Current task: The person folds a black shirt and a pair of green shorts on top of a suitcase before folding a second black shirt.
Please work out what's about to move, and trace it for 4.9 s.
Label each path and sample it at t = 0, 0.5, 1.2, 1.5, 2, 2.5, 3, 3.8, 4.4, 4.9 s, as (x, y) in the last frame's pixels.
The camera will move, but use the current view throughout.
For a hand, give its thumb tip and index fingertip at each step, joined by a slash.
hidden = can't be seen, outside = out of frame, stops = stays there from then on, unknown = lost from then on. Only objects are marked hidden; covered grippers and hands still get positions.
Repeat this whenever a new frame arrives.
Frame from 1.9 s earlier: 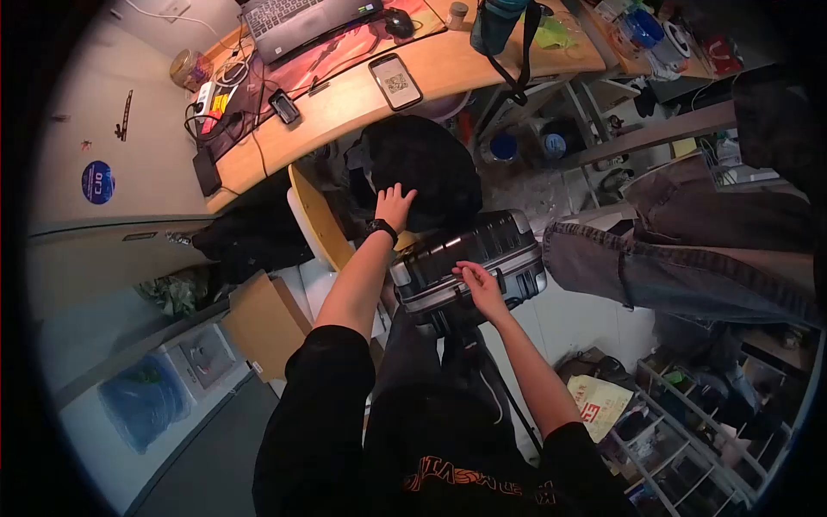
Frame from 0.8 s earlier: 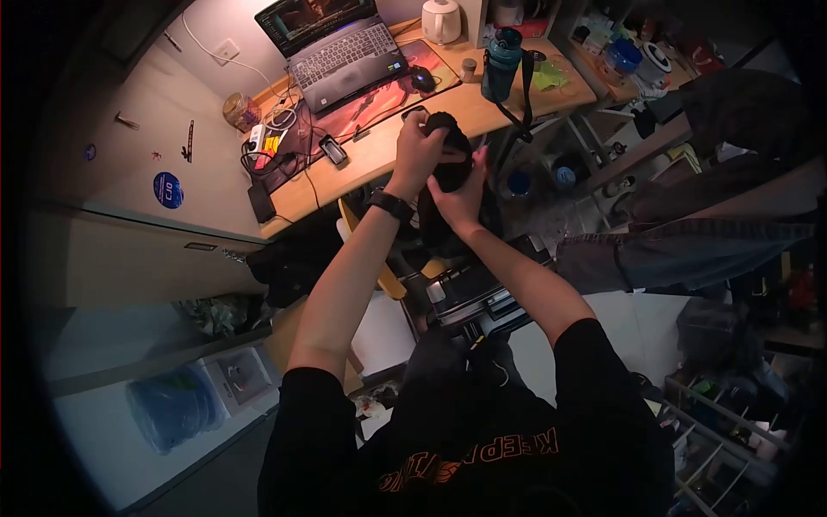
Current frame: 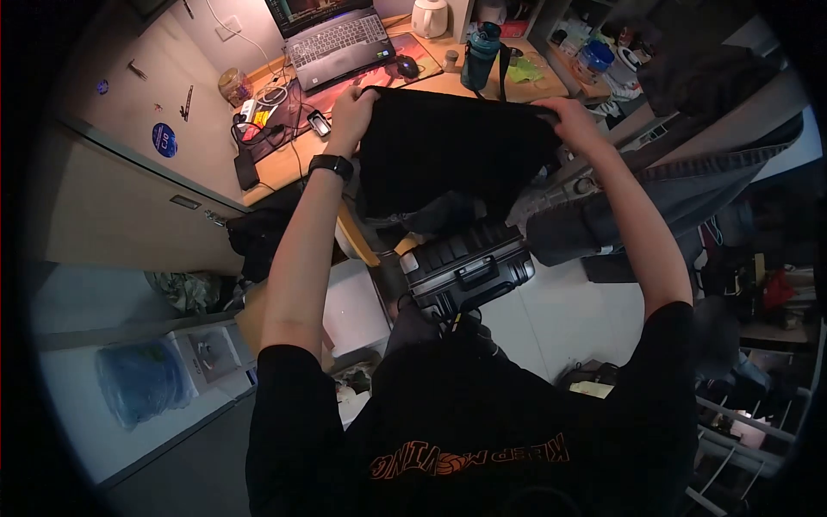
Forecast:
black shirt: (452, 149) (472, 154) (469, 238) (461, 256) (459, 257) (465, 267) (467, 294) (476, 297) (465, 280) (463, 282)
left hand: (375, 92)/(367, 103) (400, 89)/(386, 92) (391, 223)/(391, 210) (440, 312)/(442, 281) (425, 306)/(412, 308) (416, 325)/(421, 322) (436, 369)/(439, 364) (433, 358)/(431, 355) (409, 320)/(398, 317) (409, 323)/(393, 315)
right hand: (544, 121)/(537, 108) (569, 119)/(554, 102) (430, 331)/(424, 312) (452, 309)/(454, 301) (518, 263)/(528, 261) (543, 292)/(546, 290) (566, 326)/(567, 323) (570, 294)/(572, 290) (478, 246)/(474, 215) (476, 241)/(453, 226)

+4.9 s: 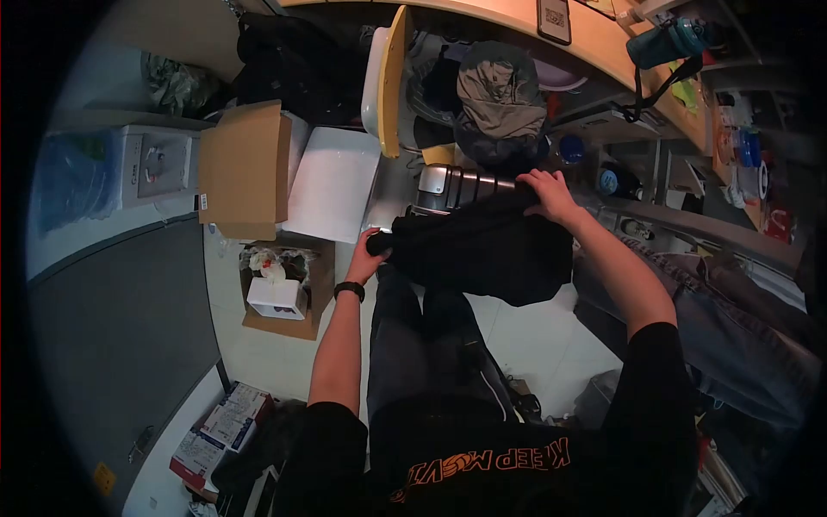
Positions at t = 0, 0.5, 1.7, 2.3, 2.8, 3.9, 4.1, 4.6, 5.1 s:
black shirt: (481, 246) (482, 251) (485, 228) (456, 229) (458, 233) (437, 223) (437, 227) (436, 229) (416, 220)
left hand: (388, 250)/(376, 227) (386, 253)/(382, 240) (420, 220)/(406, 203) (371, 214)/(363, 195) (371, 211)/(361, 202) (406, 210)/(398, 180) (403, 215)/(395, 184) (357, 200)/(359, 206) (313, 193)/(309, 188)
right hand: (531, 213)/(518, 178) (558, 233)/(552, 213) (537, 262)/(554, 266) (504, 269)/(520, 273) (424, 231)/(442, 199) (421, 218)/(440, 189) (474, 218)/(496, 194) (492, 230)/(512, 209) (492, 228)/(513, 205)

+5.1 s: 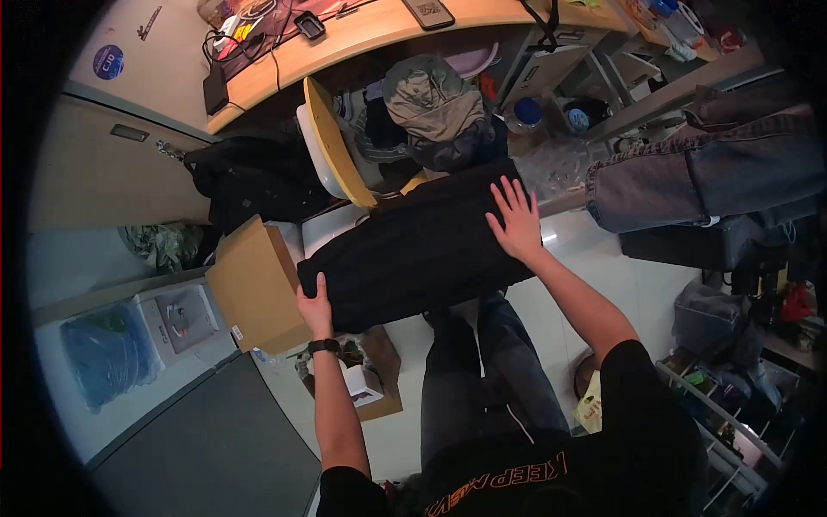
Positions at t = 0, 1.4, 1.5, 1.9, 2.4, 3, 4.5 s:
black shirt: (420, 248) (450, 238) (454, 235) (466, 236) (477, 238) (467, 238) (434, 236)
left hand: (320, 274)/(315, 272) (451, 242)/(432, 217) (456, 241)/(437, 215) (485, 235)/(465, 208) (510, 219)/(492, 191) (508, 207)/(497, 173) (412, 233)/(394, 216)
right hand: (490, 215)/(495, 184) (531, 233)/(543, 236) (531, 235)/(539, 237) (573, 229)/(565, 228) (577, 241)/(571, 224) (552, 248)/(555, 215) (480, 265)/(506, 235)

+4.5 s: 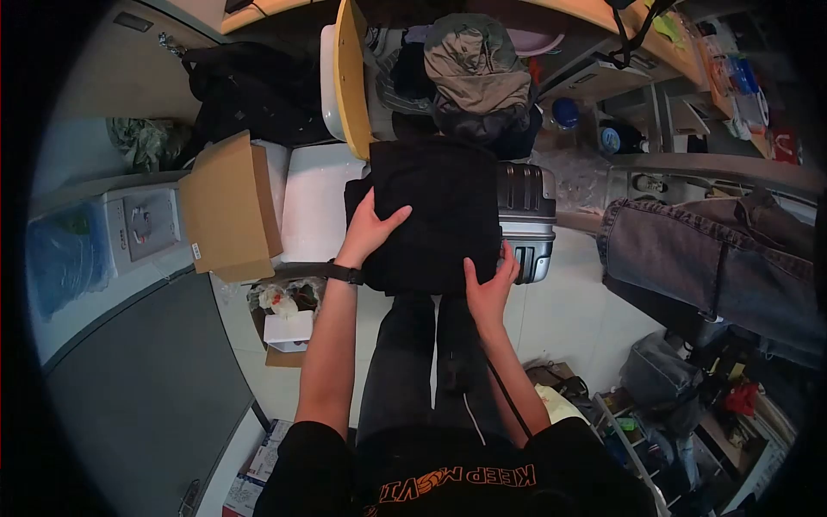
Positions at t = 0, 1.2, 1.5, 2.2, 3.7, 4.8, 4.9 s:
black shirt: (432, 217) (437, 223) (439, 228) (458, 236) (473, 226) (479, 308) (477, 317)
left hand: (407, 205)/(394, 178) (404, 207)/(379, 183) (404, 189)/(396, 179) (497, 196)/(498, 186) (438, 201)/(424, 168) (282, 235)/(293, 189) (230, 162)/(226, 97)
right hand: (469, 262)/(508, 240) (527, 200)/(522, 197) (527, 224)/(535, 222) (521, 237)/(534, 214) (576, 252)/(560, 243) (691, 273)/(694, 232) (727, 259)/(742, 226)

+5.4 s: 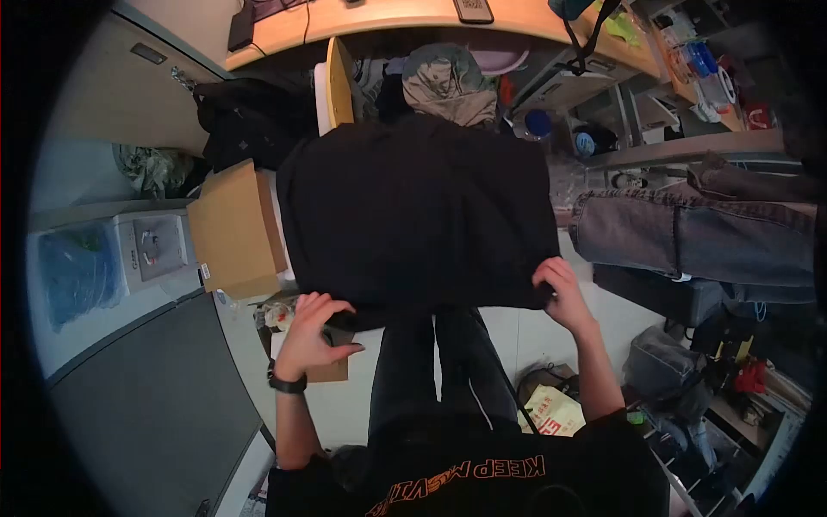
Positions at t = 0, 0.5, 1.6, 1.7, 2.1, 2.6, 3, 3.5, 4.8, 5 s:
black shirt: (420, 217) (436, 235) (395, 297) (369, 352) (495, 413) outside outside (466, 304) (456, 362) (546, 396)
left hand: (355, 346)/(347, 314) (392, 326)/(379, 319) (203, 227)/(188, 194) (122, 153)/(108, 136) (160, 245)/(125, 169) unknown
right hand: (544, 293)/(540, 285) (491, 302)/(509, 289) (676, 173)/(669, 137) (718, 156)/(738, 106) (760, 195)/(766, 181) (746, 327)/(781, 336) (700, 464)/(720, 438) (496, 234)/(513, 212) (543, 297)/(578, 262) (648, 205)/(731, 75)

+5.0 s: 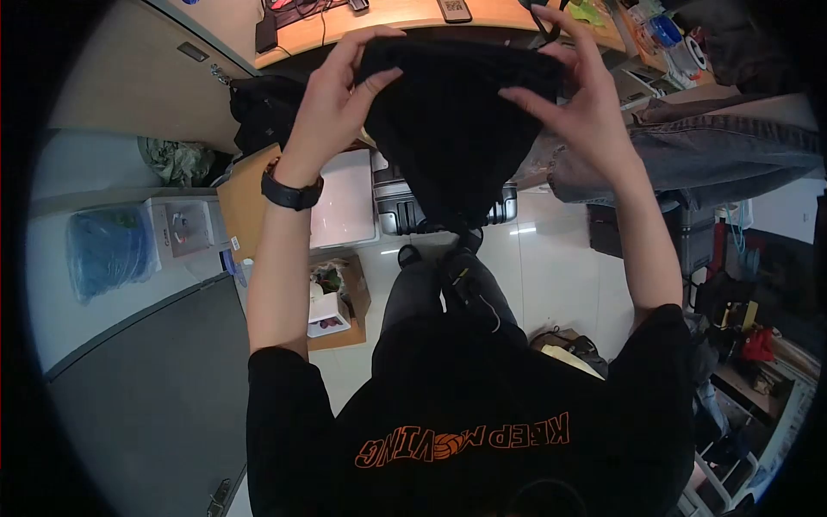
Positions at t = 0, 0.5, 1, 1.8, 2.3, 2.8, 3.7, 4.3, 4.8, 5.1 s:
black shirt: (455, 119) (487, 58) (503, 117) (388, 67) (355, 129) (344, 187) (412, 167) (416, 109) (431, 108) (437, 137)
left hand: (387, 73)/(392, 35) (429, 42)/(433, 1) (502, 61)/(516, 20) (392, 12)/outside (260, 82)/(258, 68) (248, 170)/(239, 146) (317, 161)/(309, 136) (274, 67)/(234, 55) (290, 78)/(283, 65) (332, 92)/(287, 40)
right hand: (514, 90)/(534, 26) (551, 91)/(570, 25) (529, 79)/(556, 17) (475, 128)/(459, 130) (466, 166)/(458, 162) (452, 183)/(446, 177) (526, 166)/(528, 149) (571, 87)/(579, 89) (589, 98)/(601, 95) (577, 120)/(587, 114)

